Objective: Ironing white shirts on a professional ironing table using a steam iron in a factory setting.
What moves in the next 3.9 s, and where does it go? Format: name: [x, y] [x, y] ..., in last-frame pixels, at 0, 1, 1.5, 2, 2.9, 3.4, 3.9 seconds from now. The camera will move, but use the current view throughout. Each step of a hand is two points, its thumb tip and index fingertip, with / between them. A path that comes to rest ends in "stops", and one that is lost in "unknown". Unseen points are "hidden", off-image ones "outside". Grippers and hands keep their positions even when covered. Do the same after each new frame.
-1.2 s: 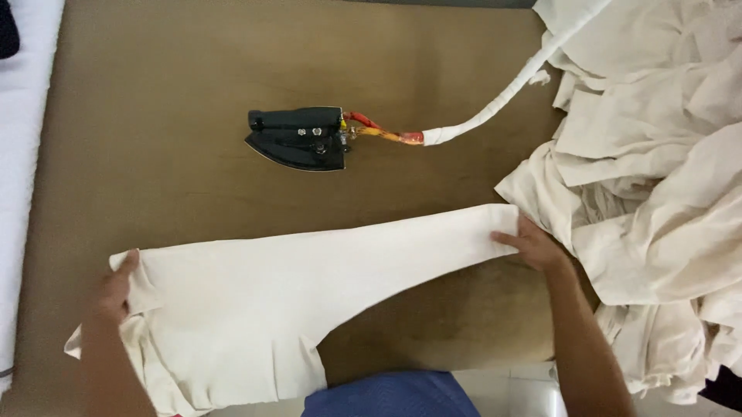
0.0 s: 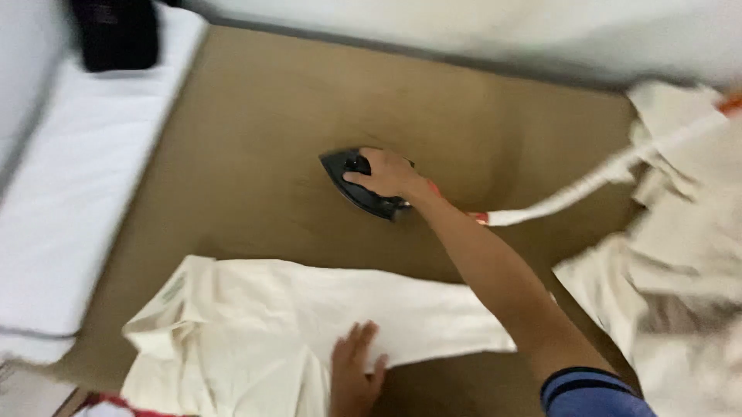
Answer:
black steam iron: [365, 183] [396, 390] [410, 324] [240, 280] [504, 249] [471, 196] [471, 196]
off-white long-sleeved shirt: [290, 327] [290, 327] [290, 327] [290, 327] [378, 329] [417, 340] [502, 415]
left hand: [383, 361]/[374, 330] [335, 400]/[337, 339] [218, 283]/[208, 284] [137, 337]/[119, 321] [414, 329]/[411, 328] outside/[384, 406] [170, 409]/[186, 375]
right hand: [350, 177]/[369, 174] [364, 411]/[386, 389] [376, 306]/[407, 313] [190, 271]/[223, 258] [492, 228]/[515, 219] [556, 370]/[554, 342] outside/[699, 353]

